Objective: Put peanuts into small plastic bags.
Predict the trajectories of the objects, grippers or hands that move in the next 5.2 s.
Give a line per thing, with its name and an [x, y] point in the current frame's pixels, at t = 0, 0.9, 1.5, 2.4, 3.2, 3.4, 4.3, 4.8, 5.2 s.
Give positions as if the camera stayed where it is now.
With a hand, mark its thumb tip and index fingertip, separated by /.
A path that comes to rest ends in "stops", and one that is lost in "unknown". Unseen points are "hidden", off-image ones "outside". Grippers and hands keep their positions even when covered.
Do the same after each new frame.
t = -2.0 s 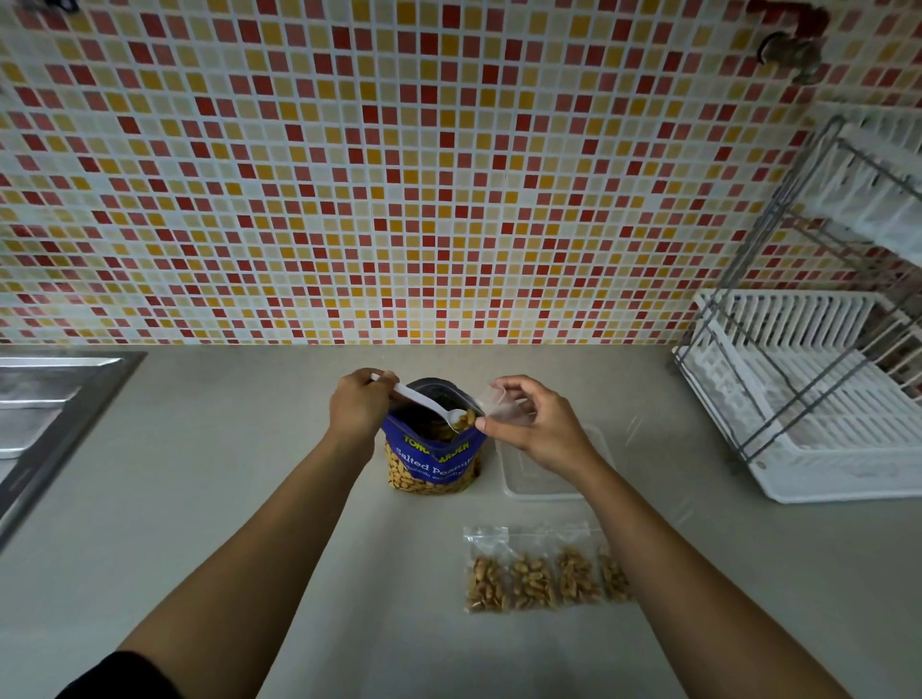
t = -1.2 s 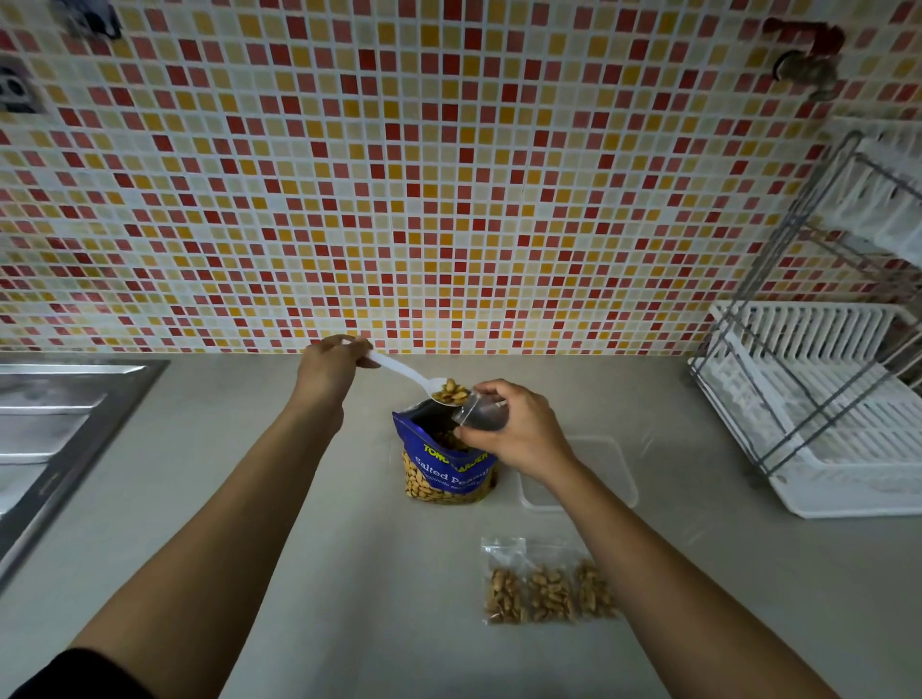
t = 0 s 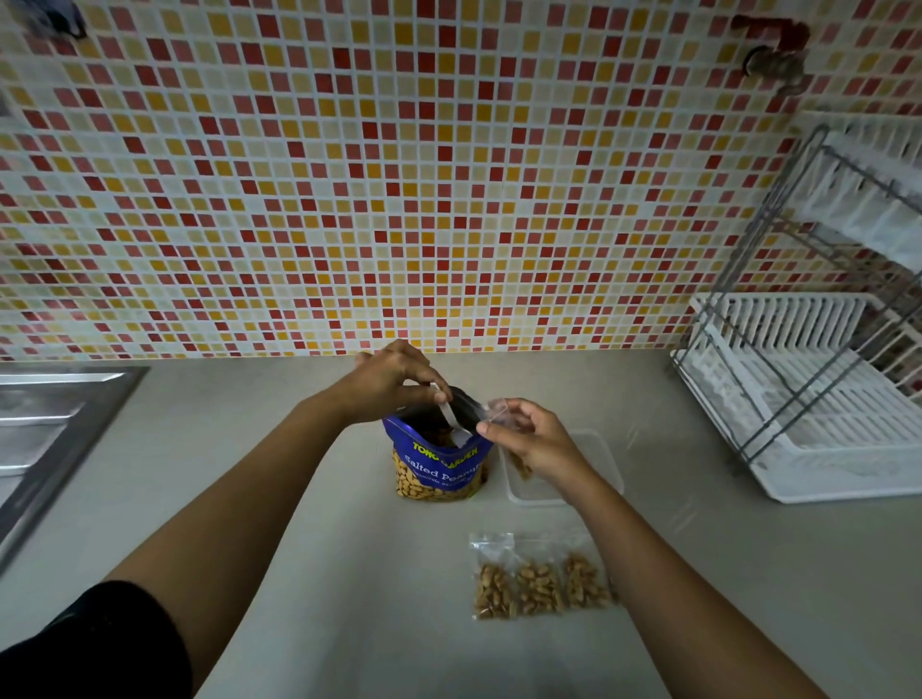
white plastic spoon: [448, 414] [438, 417] [431, 421] [418, 404] hidden hidden [428, 408] [395, 399] [391, 358]
small clear zip bag of peanuts: [513, 438] [508, 435] [508, 434] [509, 414] [491, 422] [498, 424] [497, 425] [487, 409] [465, 406]
left hand: [442, 392]/[449, 393] [432, 392]/[431, 387] [408, 388]/[419, 401] [367, 370]/[373, 379] [431, 393]/[422, 386] [427, 398]/[422, 391] [401, 366]/[410, 383] [350, 368]/[364, 382] [346, 313]/[356, 325]
right hand: [478, 425]/[489, 406] [472, 424]/[487, 405] [472, 423]/[487, 404] [478, 419]/[493, 390] [466, 430]/[478, 406] [467, 425]/[481, 404] [465, 427]/[477, 404] [460, 426]/[480, 384] [431, 420]/[456, 377]

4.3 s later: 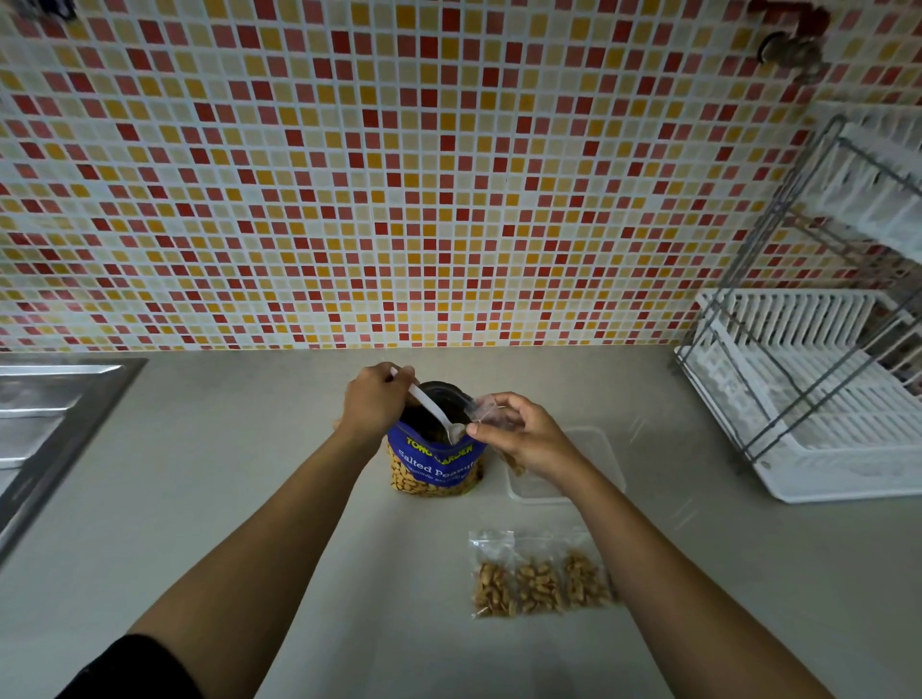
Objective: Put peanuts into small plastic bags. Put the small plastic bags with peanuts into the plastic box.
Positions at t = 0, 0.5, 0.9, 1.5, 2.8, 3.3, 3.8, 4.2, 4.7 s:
white plastic spoon: [429, 405] [396, 396] [393, 355] [390, 306] [399, 410] stops
small clear zip bag of peanuts: [500, 424] [491, 408] [469, 405] [485, 412] [453, 389] [447, 542] [440, 576] [440, 573] [425, 582]
left hand: [403, 362]/[412, 379] [350, 364]/[365, 378] [347, 309]/[357, 320] [357, 237]/[371, 265] [448, 425]/[456, 424] [445, 558]/[445, 550] [425, 604]/[424, 573] [444, 584]/[440, 567] [587, 555]/[581, 533]
right hand: [468, 425]/[480, 402] [463, 425]/[483, 382] [432, 418]/[459, 374] [452, 387]/[480, 369] [458, 370]/[462, 361] [455, 520]/[455, 510] [457, 539]/[453, 536] [483, 543]/[484, 527] [643, 557]/[638, 548]

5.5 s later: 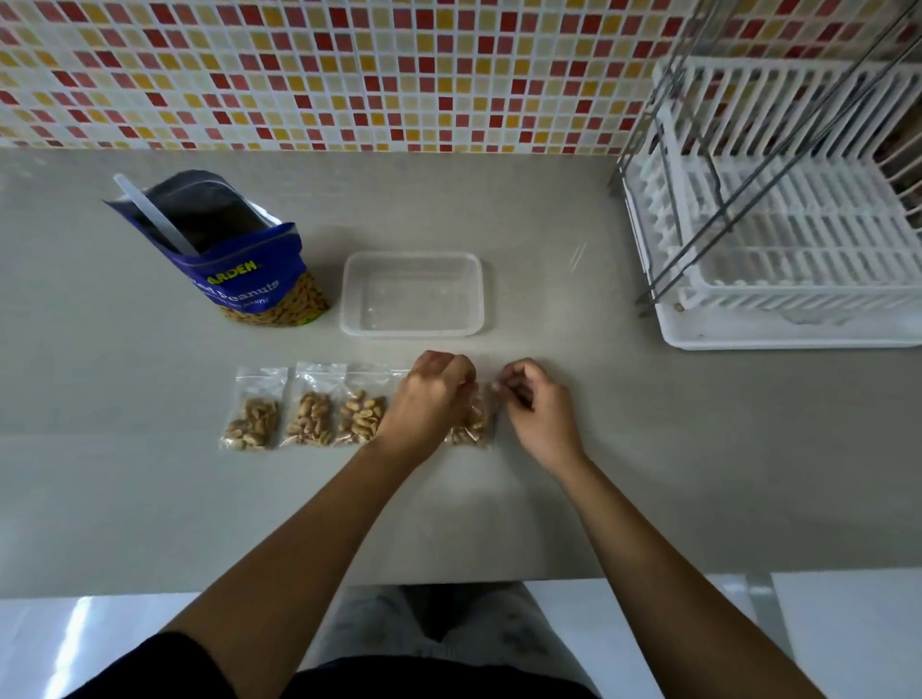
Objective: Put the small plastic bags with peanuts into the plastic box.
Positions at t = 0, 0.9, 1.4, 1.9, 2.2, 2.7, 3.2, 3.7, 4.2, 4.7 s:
small clear zip bag of peanuts: [415, 403] [415, 403] [415, 403] [415, 403] [419, 415] [421, 401] [433, 395] [398, 420] [393, 407] [354, 416]
small clear zip bag of peanuts: [473, 414] [476, 377] [471, 401] stops
left hand: [469, 391]/[466, 385] [459, 352]/[456, 353] [427, 369]/[431, 365] [408, 379]/[413, 358] [411, 388]/[415, 372] [429, 365]/[429, 363] [407, 360]/[404, 359] [380, 368]/[377, 372] [349, 377]/[352, 350] [360, 374]/[358, 373]
right hand: [495, 386]/[498, 381] [490, 353]/[487, 356] [484, 362]/[484, 366] [486, 369]/[486, 367] [464, 370]/[470, 346] [441, 366]/[440, 369] [461, 358]/[456, 364] [418, 390]/[429, 359] [426, 389]/[430, 361] [383, 380]/[385, 369]

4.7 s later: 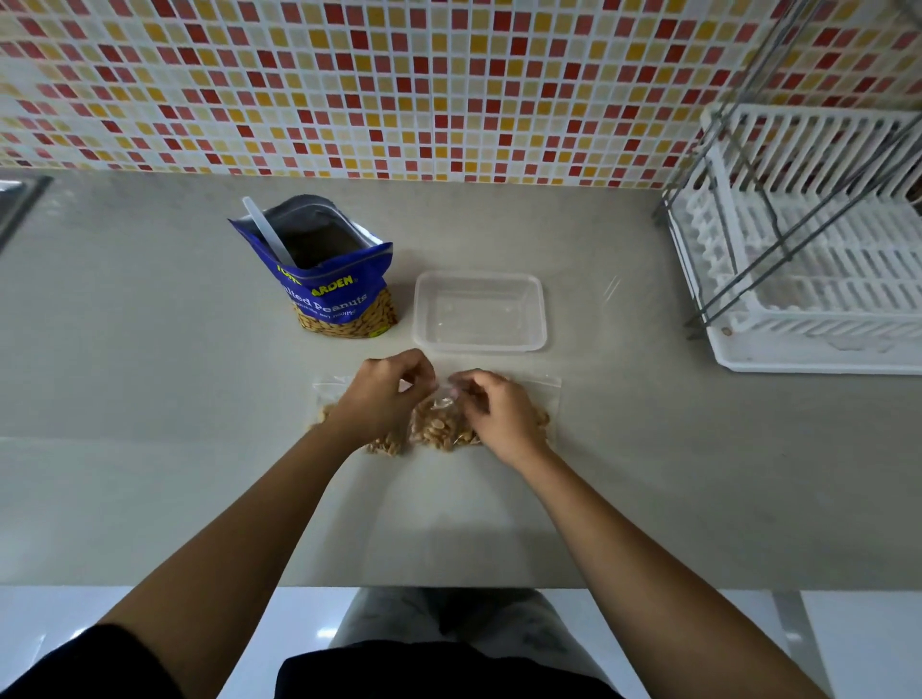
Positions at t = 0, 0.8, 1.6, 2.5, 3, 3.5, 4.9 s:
small clear zip bag of peanuts: [382, 407] [382, 407] [381, 416] [365, 384] [386, 363] [382, 380] [373, 416]
small clear zip bag of peanuts: [436, 415] [421, 386] [420, 410] [422, 424] stops
left hand: [431, 380]/[428, 379] [407, 356]/[405, 358] [391, 398]/[391, 360] [366, 360]/[373, 358] [387, 331]/[387, 333] [355, 341]/[351, 345] [317, 402]/[326, 383]
right hand: [451, 388]/[450, 377] [435, 347]/[436, 355] [437, 372]/[438, 378] [387, 367]/[382, 358] [405, 322]/[402, 330] [408, 327]/[405, 336] [385, 399]/[384, 391]

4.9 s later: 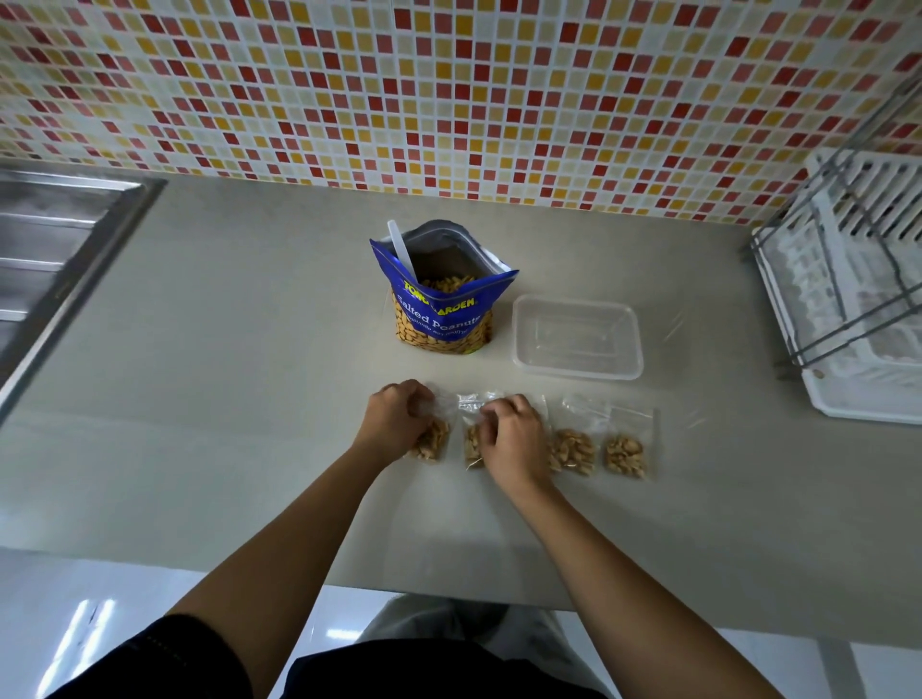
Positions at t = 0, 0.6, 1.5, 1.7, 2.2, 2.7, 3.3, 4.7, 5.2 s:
small clear zip bag of peanuts: [432, 429] [500, 370] [530, 389] [504, 401] [446, 431] [450, 433] [447, 417] stops
clear plastic box lid: [578, 337] [578, 337] [578, 337] [578, 337] [578, 337] [578, 337] [581, 334] [699, 344] [682, 348]
left hand: [422, 415]/[429, 398] [491, 354]/[478, 315] [498, 359]/[492, 357] [490, 385]/[484, 372] [428, 428]/[419, 411] [462, 397]/[452, 376] [531, 357]/[514, 331] [517, 346]/[514, 334] [530, 334]/[516, 339]
right hand: [488, 418]/[484, 410] [520, 335]/[521, 330] [543, 349]/[546, 353] [522, 357]/[525, 359] [471, 403]/[469, 398] [499, 376]/[508, 362] [617, 368]/[645, 350] [697, 374]/[747, 361] [692, 375]/[736, 367]

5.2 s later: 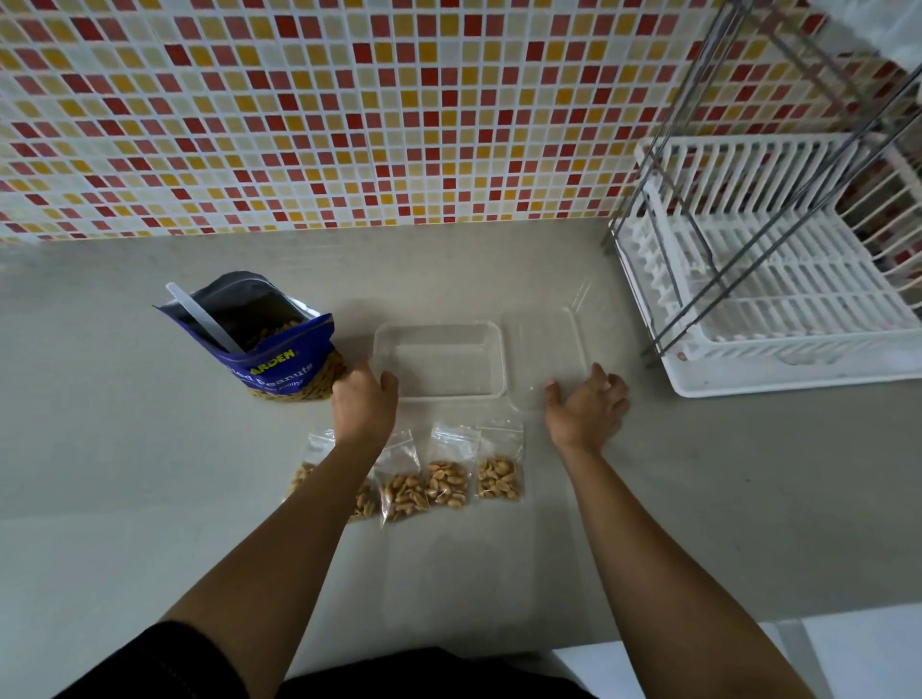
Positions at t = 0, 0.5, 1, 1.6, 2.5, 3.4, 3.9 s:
small clear zip bag of peanuts: [308, 467] [308, 467] [308, 467] [308, 467] [308, 467] [330, 481] [329, 487]
small clear zip bag of peanuts: [449, 470] [449, 470] [477, 466] [480, 470] [437, 371] [424, 373] [424, 373]
small clear zip bag of peanuts: [498, 466] [498, 461] [519, 463] [520, 463] [466, 370] stops
left hand: [379, 372]/[371, 377] [448, 496]/[449, 487] [463, 469]/[467, 445] [479, 478]/[481, 452] [417, 381]/[424, 366] [302, 492]/[309, 462] [324, 497]/[317, 472]
right hand: [555, 383]/[597, 368] [504, 468]/[507, 445] [517, 481]/[517, 460] [520, 490]/[519, 450] [472, 381]/[475, 362] [385, 498]/[382, 468] [386, 502]/[385, 471]

